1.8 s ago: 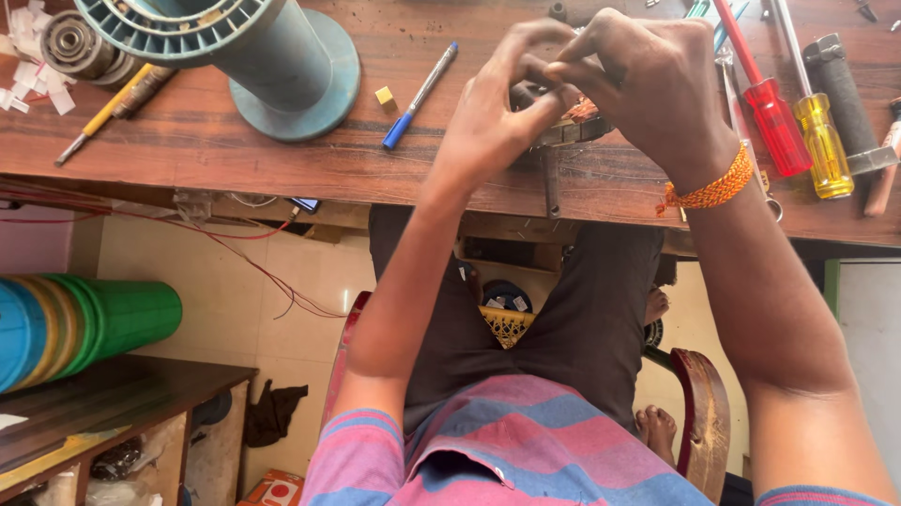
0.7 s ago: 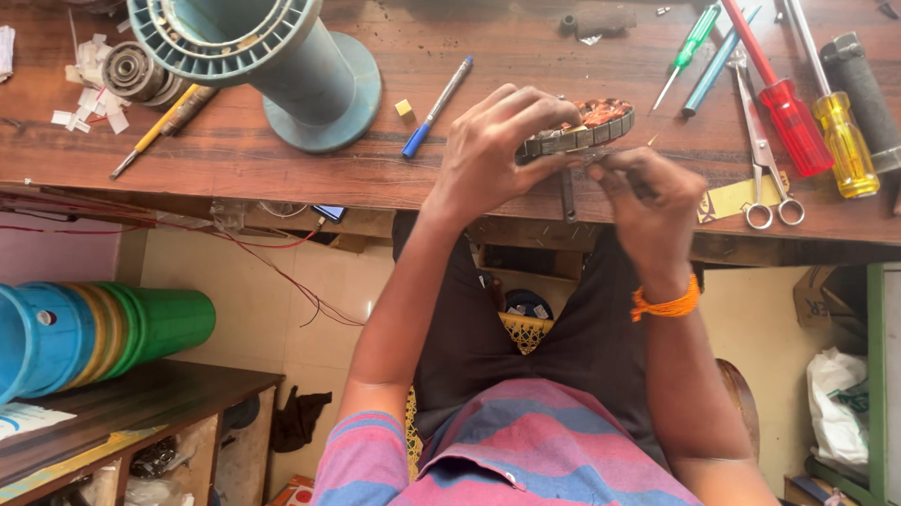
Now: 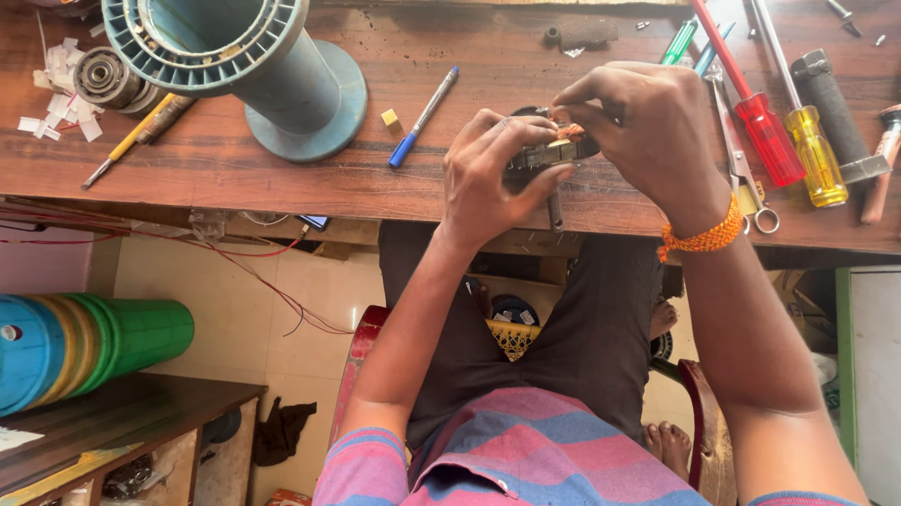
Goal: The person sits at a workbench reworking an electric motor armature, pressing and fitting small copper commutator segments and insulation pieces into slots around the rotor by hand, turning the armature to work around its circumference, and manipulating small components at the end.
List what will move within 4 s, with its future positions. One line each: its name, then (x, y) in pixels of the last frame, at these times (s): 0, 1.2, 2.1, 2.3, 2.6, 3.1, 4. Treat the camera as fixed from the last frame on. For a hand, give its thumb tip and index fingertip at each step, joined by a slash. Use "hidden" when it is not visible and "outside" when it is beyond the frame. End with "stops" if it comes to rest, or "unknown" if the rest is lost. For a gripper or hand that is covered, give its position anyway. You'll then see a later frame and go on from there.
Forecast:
copper-wound motor armature with shaft: (552, 146) (573, 154) (555, 142) (548, 149) (554, 163) (565, 172) (569, 168)
left hand: (573, 167)/(552, 136) (585, 177)/(577, 144) (570, 113)/(574, 104) (548, 143)/(553, 125) (545, 170)/(554, 153) (558, 188)/(565, 161) (572, 199)/(580, 163)
right hand: (556, 105)/(568, 103) (607, 184)/(619, 179) (567, 93)/(589, 88) (558, 148)/(577, 139) (553, 192)/(565, 188) (568, 205)/(573, 216) (596, 129)/(604, 126)

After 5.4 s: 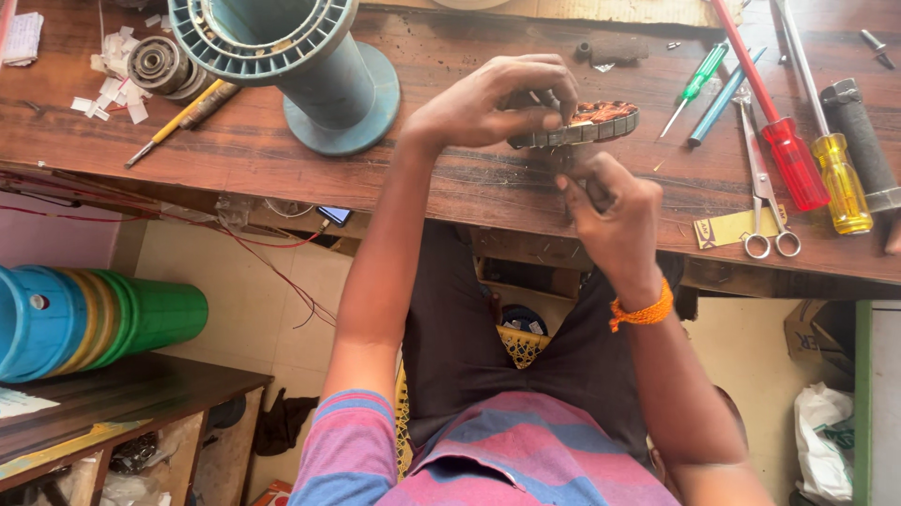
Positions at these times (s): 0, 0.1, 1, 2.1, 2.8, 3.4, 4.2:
left hand: (569, 134)/(570, 111) (575, 172)/(585, 110) (584, 109)/(554, 44) (589, 152)/(591, 123) (598, 101)/(582, 72) (565, 129)/(572, 105) (589, 152)/(578, 119)
right hand: (563, 176)/(573, 180) (575, 180)/(581, 185) (580, 69)/(594, 63) (656, 142)/(663, 141) (587, 70)/(606, 65) (565, 178)/(578, 181) (597, 89)/(609, 81)

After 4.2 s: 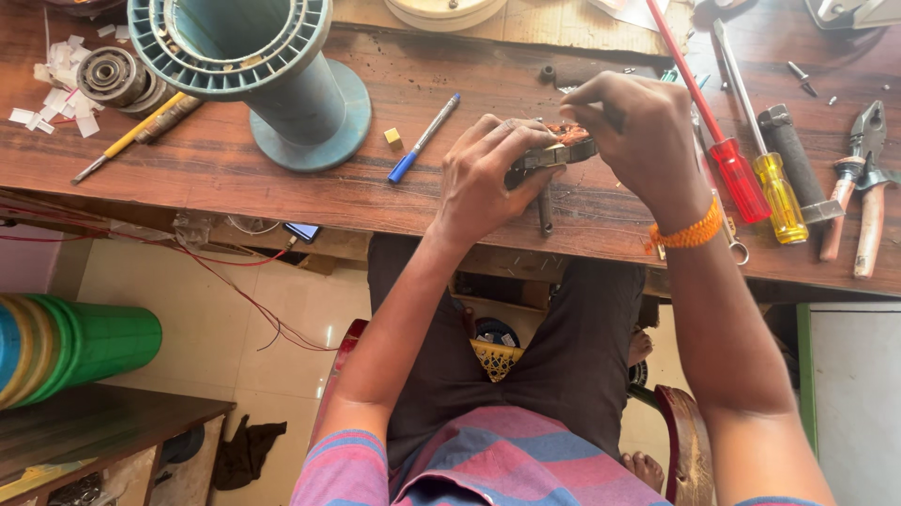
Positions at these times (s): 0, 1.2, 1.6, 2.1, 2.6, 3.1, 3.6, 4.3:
copper-wound motor armature with shaft: (546, 152) (550, 150) (548, 153) (548, 143) (541, 147) (566, 151) (551, 164) (577, 161)
left hand: (559, 167)/(548, 135) (569, 170)/(547, 135) (568, 169)/(542, 135) (561, 124)/(566, 115) (541, 146)/(548, 129) (565, 184)/(564, 134) (535, 198)/(550, 153) (572, 186)/(574, 152)
right hand: (565, 108)/(575, 100) (599, 173)/(607, 169) (582, 118)/(589, 115) (554, 100)/(580, 98) (542, 181)/(554, 181) (571, 175)/(573, 179) (565, 193)/(568, 188) (578, 187)/(581, 179)

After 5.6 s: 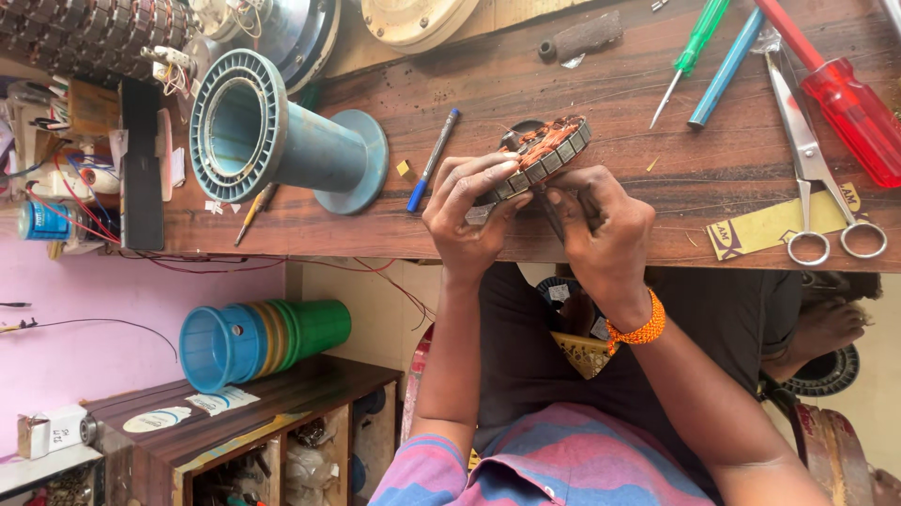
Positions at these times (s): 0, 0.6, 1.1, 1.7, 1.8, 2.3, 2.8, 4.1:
copper-wound motor armature with shaft: (535, 159) (527, 166) (499, 180) (470, 185) (500, 173) (500, 178) (490, 187) (505, 180)
left hand: (532, 192)/(509, 164) (536, 194)/(510, 161) (528, 194)/(492, 171) (477, 196)/(462, 159) (497, 169)/(466, 108) (487, 182)/(488, 169) (503, 236)/(484, 177) (527, 195)/(491, 182)
right hand: (556, 188)/(560, 185) (577, 181)/(580, 179) (538, 166)/(542, 166) (494, 123)/(509, 109) (491, 124)/(512, 112) (491, 218)/(498, 208) (538, 209)/(541, 203) (555, 183)/(559, 179)

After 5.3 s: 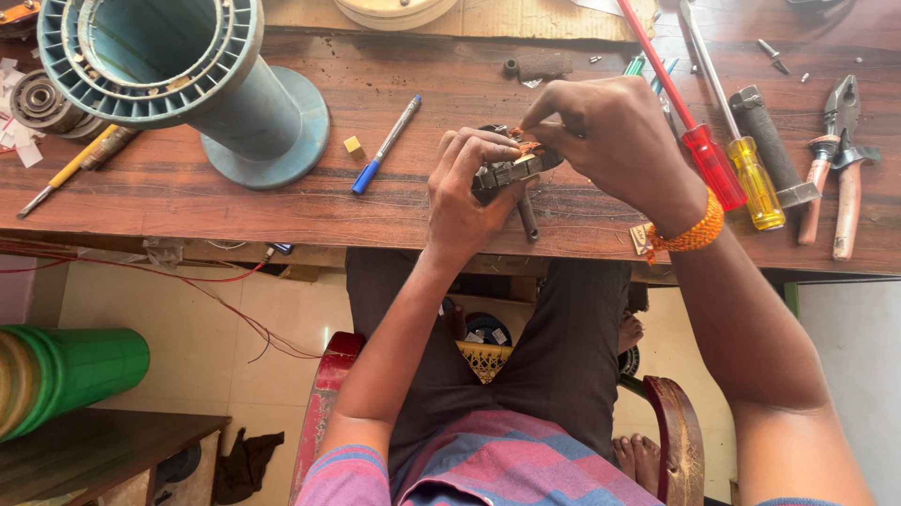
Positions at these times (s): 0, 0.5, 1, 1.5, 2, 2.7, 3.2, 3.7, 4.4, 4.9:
left hand: (534, 174)/(513, 154) (528, 148)/(524, 135) (522, 208)/(522, 144) (538, 180)/(524, 149) (525, 142)/(504, 99) (505, 162)/(514, 139) (532, 200)/(524, 144) (535, 176)/(519, 153) (536, 134)/(542, 98) (523, 165)/(520, 139)
right hand: (529, 127)/(531, 117) (514, 136)/(521, 127) (527, 206)/(531, 197) (574, 160)/(584, 152) (520, 117)/(531, 110) (514, 189)/(525, 178) (536, 193)/(545, 192) (556, 150)/(564, 143) (510, 111)/(536, 99) (524, 201)/(538, 199)

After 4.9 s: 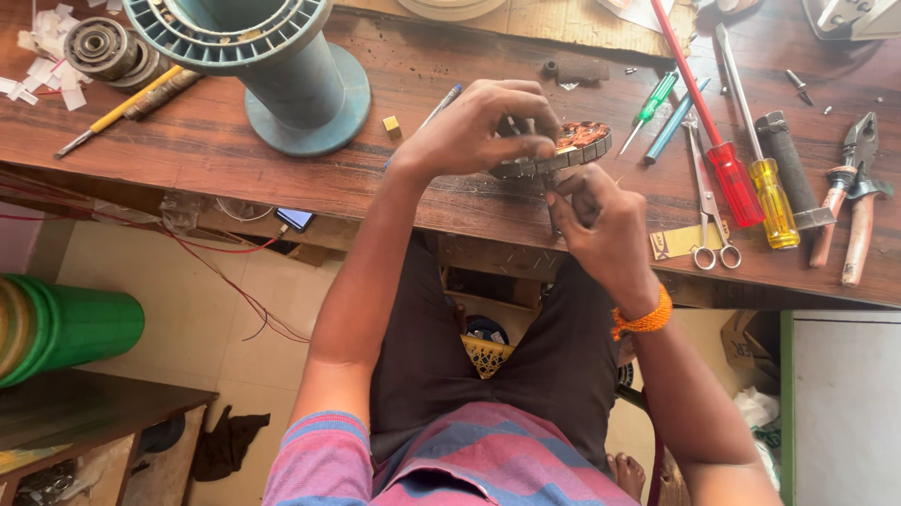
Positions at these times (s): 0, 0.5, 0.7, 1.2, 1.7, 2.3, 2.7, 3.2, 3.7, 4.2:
left hand: (559, 156)/(558, 132) (574, 172)/(562, 140) (574, 170)/(563, 138) (564, 117)/(555, 81) (544, 150)/(558, 133) (576, 175)/(568, 137) (571, 170)/(562, 141) (555, 133)/(547, 100) (553, 148)/(566, 133) (545, 149)/(562, 140)
right hand: (552, 195)/(565, 194) (623, 159)/(633, 159) (603, 135)/(614, 131) (560, 99)/(590, 98) (559, 179)/(576, 174) (600, 186)/(604, 183) (609, 129)/(617, 126) (555, 115)/(587, 101) (567, 178)/(585, 172) (557, 193)/(571, 198)

